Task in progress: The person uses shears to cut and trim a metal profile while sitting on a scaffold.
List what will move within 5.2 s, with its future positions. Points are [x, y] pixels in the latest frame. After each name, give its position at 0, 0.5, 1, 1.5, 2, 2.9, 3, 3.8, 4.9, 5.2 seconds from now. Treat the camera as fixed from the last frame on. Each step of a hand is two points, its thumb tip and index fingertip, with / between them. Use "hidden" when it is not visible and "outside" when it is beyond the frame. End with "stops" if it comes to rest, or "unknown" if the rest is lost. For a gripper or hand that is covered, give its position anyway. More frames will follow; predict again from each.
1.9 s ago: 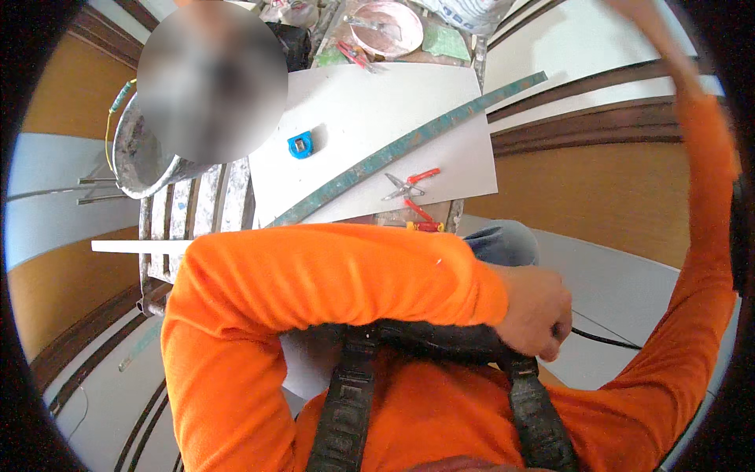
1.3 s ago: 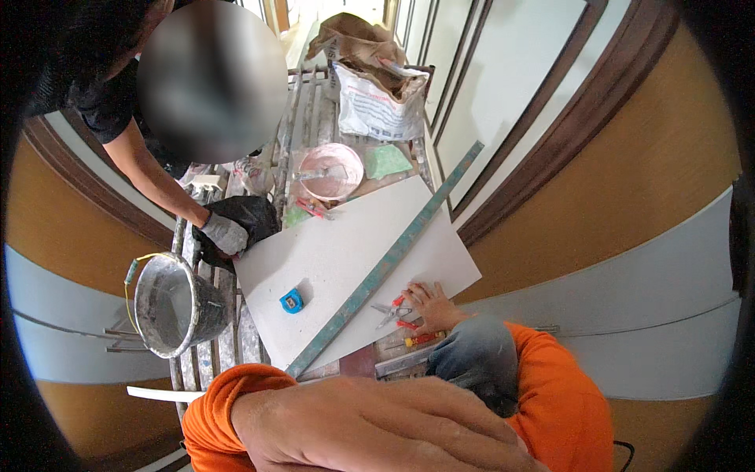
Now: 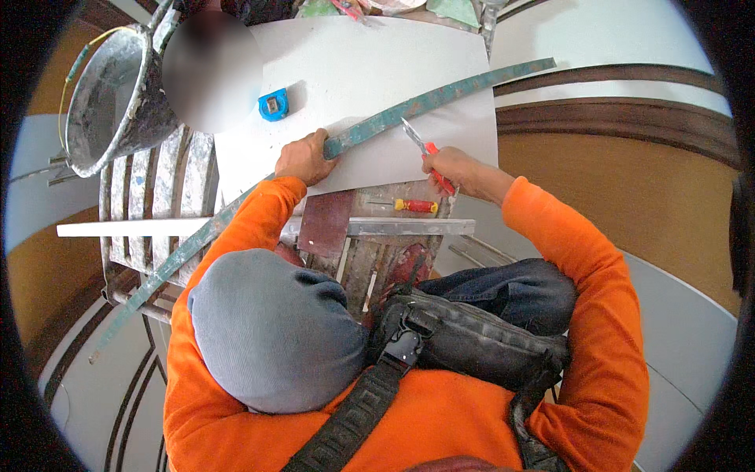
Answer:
red-handled metal shears: [427, 150] [423, 152] [422, 150] [420, 146] [416, 138] [423, 142] [421, 141] [422, 139] [421, 134] [418, 129]
long green metal profile: [335, 145] [339, 148] [341, 148] [340, 145] [358, 121] [364, 122] [364, 121] [360, 111] stops
left hand: [337, 159]/[321, 139] [333, 165]/[324, 141] [333, 166]/[327, 143] [333, 163]/[323, 140] [363, 135]/[342, 118] [354, 143]/[347, 122] [354, 143]/[348, 122] [355, 133]/[347, 124] [364, 134]/[349, 106] [350, 130]/[339, 110]
right hand: [424, 167]/[428, 173] [414, 167]/[423, 174] [413, 164]/[421, 171] [411, 160]/[420, 169] [409, 153]/[417, 163] [417, 156]/[430, 173] [417, 156]/[430, 173] [414, 152]/[425, 157] [417, 147]/[426, 161] [416, 145]/[425, 160]

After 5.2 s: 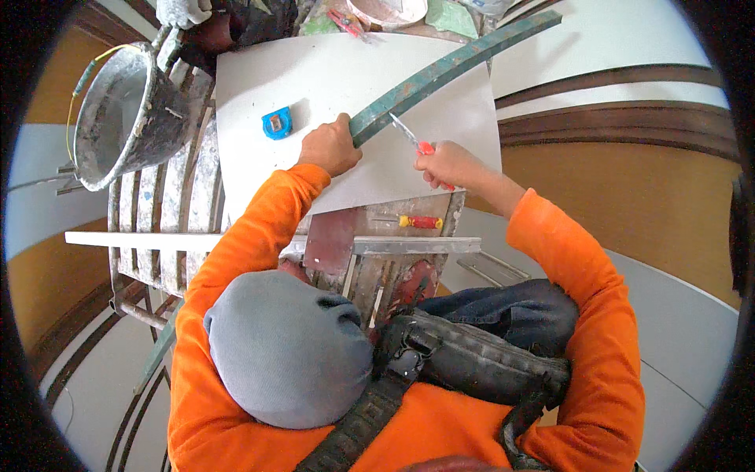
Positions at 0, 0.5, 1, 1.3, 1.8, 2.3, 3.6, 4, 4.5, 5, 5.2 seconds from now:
red-handled metal shears: [421, 146] [422, 150] [418, 149] [416, 146] [419, 151] [428, 137] [413, 132] [418, 134] stops
long green metal profile: [361, 127] [361, 126] [356, 122] [354, 117] [355, 118] [355, 109] [346, 107] [345, 103] [343, 98] [337, 92] [341, 99]
left hand: [353, 148]/[343, 129] [352, 148]/[342, 123] [346, 146]/[338, 126] [344, 138]/[335, 120] [345, 141]/[335, 122] [358, 139]/[351, 132] [353, 128]/[338, 102] [354, 129]/[338, 112] [357, 127]/[351, 118] [354, 117]/[335, 104] [361, 119]/[342, 113]
right hand: [419, 162]/[429, 178] [414, 163]/[426, 169] [408, 163]/[419, 164] [410, 158]/[422, 164] [412, 154]/[421, 165] [422, 142]/[426, 140] [412, 145]/[421, 152] [412, 140]/[421, 149] [413, 132]/[422, 135] [418, 144]/[423, 145] [418, 143]/[421, 142]

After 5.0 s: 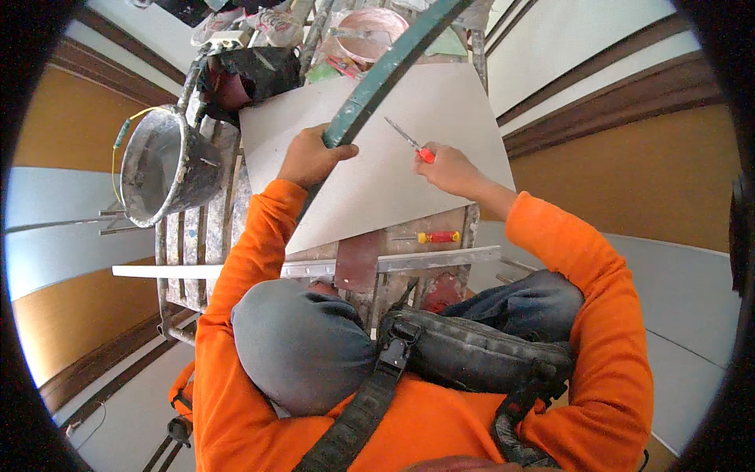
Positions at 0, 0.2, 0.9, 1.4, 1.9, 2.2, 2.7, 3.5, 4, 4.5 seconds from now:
long green metal profile: [339, 132] [342, 138] [346, 136] [346, 129] [347, 138] [344, 144] [348, 150] [366, 164] stops
left hand: [355, 151]/[340, 142] [361, 152]/[347, 149] [358, 141]/[345, 146] [356, 135]/[348, 148] [356, 158]/[336, 132] [353, 168]/[349, 150] [354, 164]/[346, 145] [381, 181]/[366, 162] [377, 178]/[357, 155] [376, 181]/[361, 162]
right hand: [418, 165]/[425, 166] [417, 164]/[423, 163] [413, 166]/[423, 171] [414, 165]/[422, 170] [413, 160]/[425, 165] [411, 155]/[421, 156] [427, 174]/[433, 177] [436, 180]/[445, 188] stops

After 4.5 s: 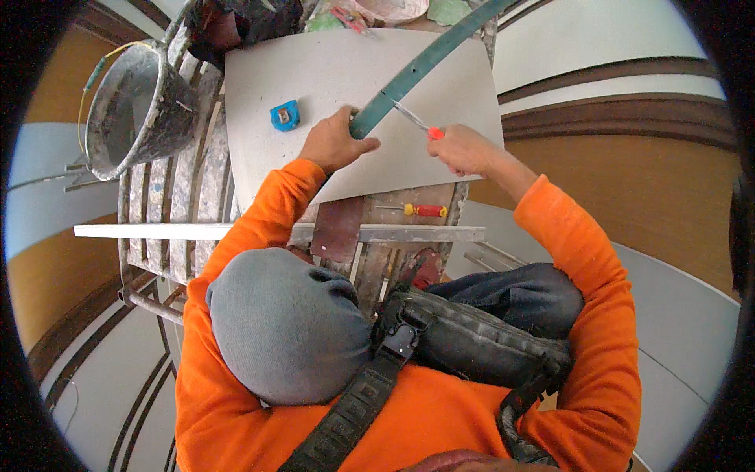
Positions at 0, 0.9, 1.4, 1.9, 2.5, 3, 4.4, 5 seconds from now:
red-handled metal shears: [431, 132] [426, 136] [425, 134] [443, 135] [446, 125] [439, 129] [421, 128] [460, 109]
long green metal profile: [363, 123] [352, 126] [355, 122] [378, 136] [384, 139] [375, 141] [367, 111] [359, 116]
left hand: [370, 143]/[354, 121] [363, 147]/[358, 138] [371, 143]/[355, 137] [390, 156]/[372, 145] [397, 155]/[373, 141] [381, 149]/[381, 161] [363, 133]/[347, 112] [363, 134]/[345, 113]
right hand: [430, 152]/[442, 158] [422, 140]/[431, 150] [421, 148]/[427, 145] [446, 142]/[435, 123] [452, 131]/[441, 108] [439, 134]/[433, 119] [413, 133]/[424, 138] [452, 135]/[449, 140]

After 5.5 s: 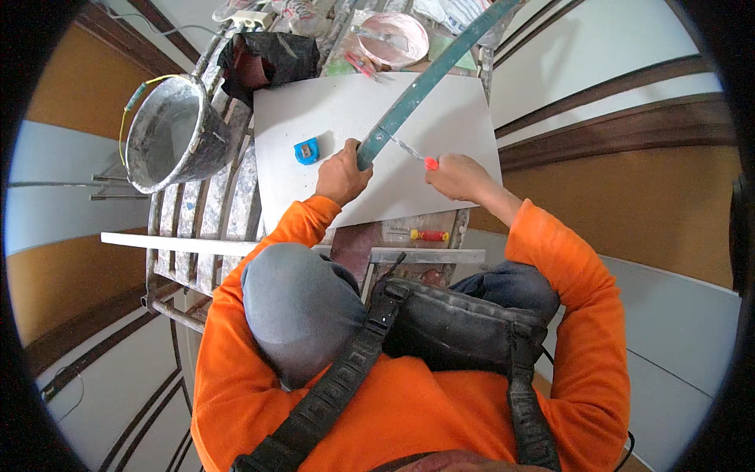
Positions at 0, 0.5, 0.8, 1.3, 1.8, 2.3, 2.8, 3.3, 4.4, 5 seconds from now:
red-handled metal shears: [427, 162] [429, 163] [443, 156] [497, 60] [471, 112] [486, 123] [452, 221] [432, 205] [391, 200] [391, 201]
long green metal profile: [367, 152] [367, 151] [350, 144] [373, 168] [352, 196] [372, 221] [366, 221] [363, 218] [326, 225] [322, 231]
left hand: [369, 165]/[356, 150] [366, 165]/[355, 149] [356, 158]/[343, 142] [378, 183]/[367, 165] [376, 133]/[390, 163] [435, 127]/[442, 146] [447, 130]/[438, 149] [448, 135]/[435, 150] [329, 237]/[316, 227] [324, 243]/[313, 230]
right hand: [433, 175]/[444, 186] [422, 168]/[437, 178] [440, 152]/[450, 147] [491, 26]/[490, 36] [471, 79]/[465, 87] [471, 109]/[472, 118] [450, 236]/[442, 217] [428, 220]/[424, 207] [386, 205]/[393, 201] [381, 207]/[392, 209]

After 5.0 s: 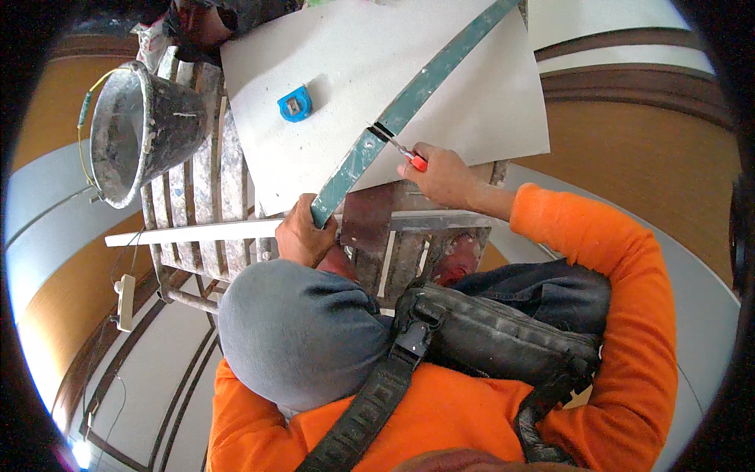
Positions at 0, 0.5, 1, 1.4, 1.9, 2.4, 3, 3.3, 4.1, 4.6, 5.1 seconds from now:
red-handled metal shears: [413, 158] [412, 161] [410, 165] [404, 164] [428, 99] [453, 109] [549, 90] [569, 86] [457, 92] [588, 78] [603, 61]
long green metal profile: [328, 202] [326, 203] [328, 209] [324, 204] [374, 138] [300, 264] [423, 130] [419, 108] [444, 132] stops
short green metal profile piece: hidden hidden hidden [428, 22] [428, 22] [428, 22] [428, 22] [428, 22] [428, 22] outside outside
left hand: [332, 217]/[317, 203] [331, 220]/[317, 205] [331, 227]/[319, 209] [327, 226]/[316, 206] [380, 168]/[355, 131] [303, 281]/[287, 267] [412, 162]/[401, 132] [403, 159]/[407, 113] outside/[612, 450] [410, 40]/[393, 17] [400, 47]/[377, 39]
right hand: [400, 168]/[415, 166] [399, 167]/[417, 175] [394, 175]/[411, 182] [390, 178]/[413, 186] [396, 99]/[396, 114] [444, 84]/[441, 86] [557, 63]/[550, 75] [557, 79]/[547, 86] [435, 93]/[426, 113] [603, 42]/[580, 42] [593, 52]/[567, 34]

